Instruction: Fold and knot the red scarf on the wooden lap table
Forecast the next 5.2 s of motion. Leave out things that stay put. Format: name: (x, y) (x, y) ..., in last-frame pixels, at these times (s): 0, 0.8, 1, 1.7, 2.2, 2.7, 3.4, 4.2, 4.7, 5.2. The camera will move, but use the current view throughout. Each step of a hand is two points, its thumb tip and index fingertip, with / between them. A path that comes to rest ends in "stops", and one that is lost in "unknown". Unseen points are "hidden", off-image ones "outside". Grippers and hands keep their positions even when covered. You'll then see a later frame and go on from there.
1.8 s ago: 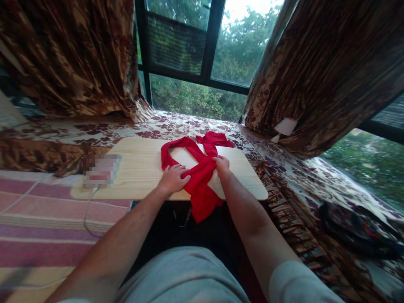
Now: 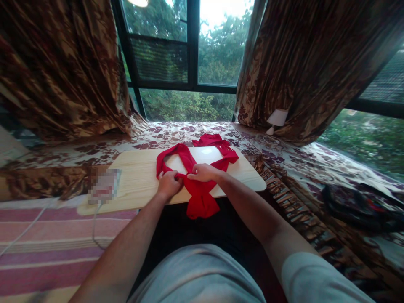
red fringed scarf: (193, 180) (188, 169) (187, 164) (189, 162) (188, 153) (195, 167) (200, 179) (195, 175) (193, 178) (193, 179)
right hand: (186, 176)/(194, 175) (202, 168)/(198, 163) (213, 158)/(212, 158) (201, 164)/(201, 159) (200, 132)/(203, 133) (226, 159)/(226, 157) (246, 178)/(245, 176) (238, 170)/(234, 169) (244, 172)/(242, 169) (244, 179)/(240, 179)

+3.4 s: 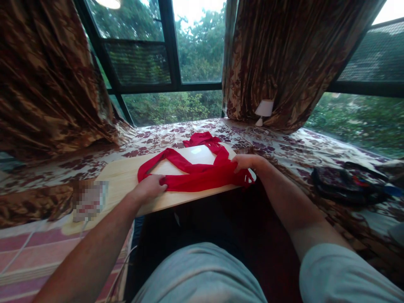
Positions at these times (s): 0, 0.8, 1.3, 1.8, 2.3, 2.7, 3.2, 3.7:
red fringed scarf: (191, 179) (186, 176) (183, 180) (183, 181) (183, 182) (183, 182) (179, 182) (173, 182)
left hand: (165, 185)/(166, 178) (154, 183)/(155, 178) (148, 179)/(148, 179) (150, 188)/(152, 186) (150, 187)/(154, 185) (151, 186)/(154, 186) (147, 187)/(151, 185) (137, 182)/(141, 178)
right hand: (236, 172)/(235, 170) (228, 165)/(224, 165) (233, 166)/(232, 164) (234, 174)/(230, 174) (237, 180)/(235, 182) (240, 184)/(240, 184) (208, 185)/(209, 188) (209, 184)/(210, 187)

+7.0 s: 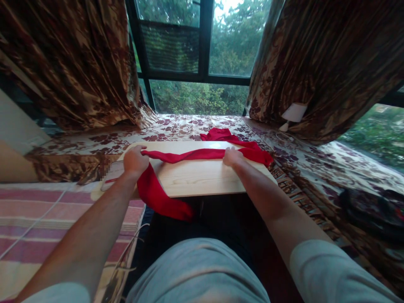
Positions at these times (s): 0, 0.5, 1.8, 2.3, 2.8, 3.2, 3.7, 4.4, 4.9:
red fringed scarf: (172, 157) (168, 153) (180, 156) (180, 160) (183, 164) (185, 164) (186, 165) (188, 164) (190, 165)
left hand: (145, 156)/(147, 148) (143, 152)/(145, 144) (156, 156)/(158, 150) (157, 160)/(161, 156) (160, 166)/(163, 165) stops
right hand: (222, 157)/(226, 150) (193, 161)/(190, 159) (203, 145)/(201, 143) (212, 156)/(208, 154) (226, 157)/(221, 155) (230, 157)/(229, 154) (240, 155)/(236, 153) (243, 156)/(242, 152) (249, 151)/(246, 149)

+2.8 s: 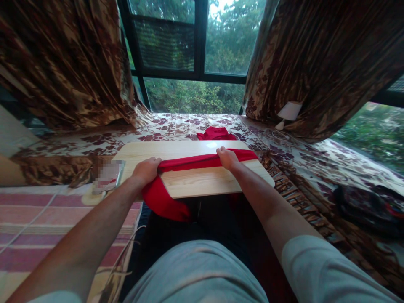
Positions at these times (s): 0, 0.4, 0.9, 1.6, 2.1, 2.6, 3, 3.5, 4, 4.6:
right hand: (223, 156)/(218, 154) (228, 157)/(226, 153) (237, 155)/(233, 152) (241, 155)/(239, 151) (246, 150)/(243, 148) (244, 158)/(242, 155) (243, 156)/(241, 154) (245, 159)/(241, 154) (247, 156)/(245, 154) (250, 164)/(243, 161)

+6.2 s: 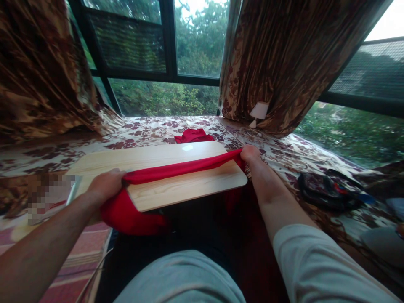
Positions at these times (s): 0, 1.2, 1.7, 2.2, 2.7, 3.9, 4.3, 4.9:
red fringed scarf: (167, 172) (169, 173) (165, 173) (160, 174) (160, 174) (155, 176) (146, 177) (145, 162)
left hand: (123, 178)/(126, 178) (119, 179)/(122, 178) (120, 178)/(122, 178) (120, 178)/(122, 178) (119, 177)/(122, 177) (119, 182)/(124, 175) (120, 177)/(113, 183) (132, 164)/(128, 162)
right hand: (243, 152)/(243, 151) (248, 153)/(248, 152) (230, 163)/(230, 163) (214, 170)/(213, 171) (214, 164)/(214, 165) (192, 167)/(193, 168) (180, 171)/(179, 167) (186, 158)/(186, 158)

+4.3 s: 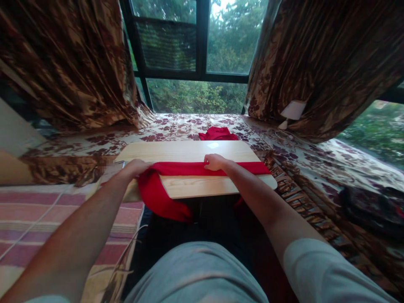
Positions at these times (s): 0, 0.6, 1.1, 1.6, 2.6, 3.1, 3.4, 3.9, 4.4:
red fringed scarf: (177, 168) (176, 155) (177, 146) (176, 144) (178, 148) (174, 144) stops
left hand: (156, 166)/(150, 170) (166, 156)/(163, 154) (169, 145)/(167, 143) (167, 142)/(165, 140) (163, 151)/(163, 146) (153, 149)/(153, 148) (151, 149)/(150, 148) (149, 150)/(147, 150) (163, 139)/(159, 135)
right hand: (206, 167)/(205, 163) (212, 155)/(212, 155) (210, 149)/(209, 149) (206, 146)/(207, 147) (218, 148)/(220, 150) (214, 145)/(214, 146) (210, 145)/(210, 146) (218, 146)/(218, 148) (217, 144)/(217, 146)

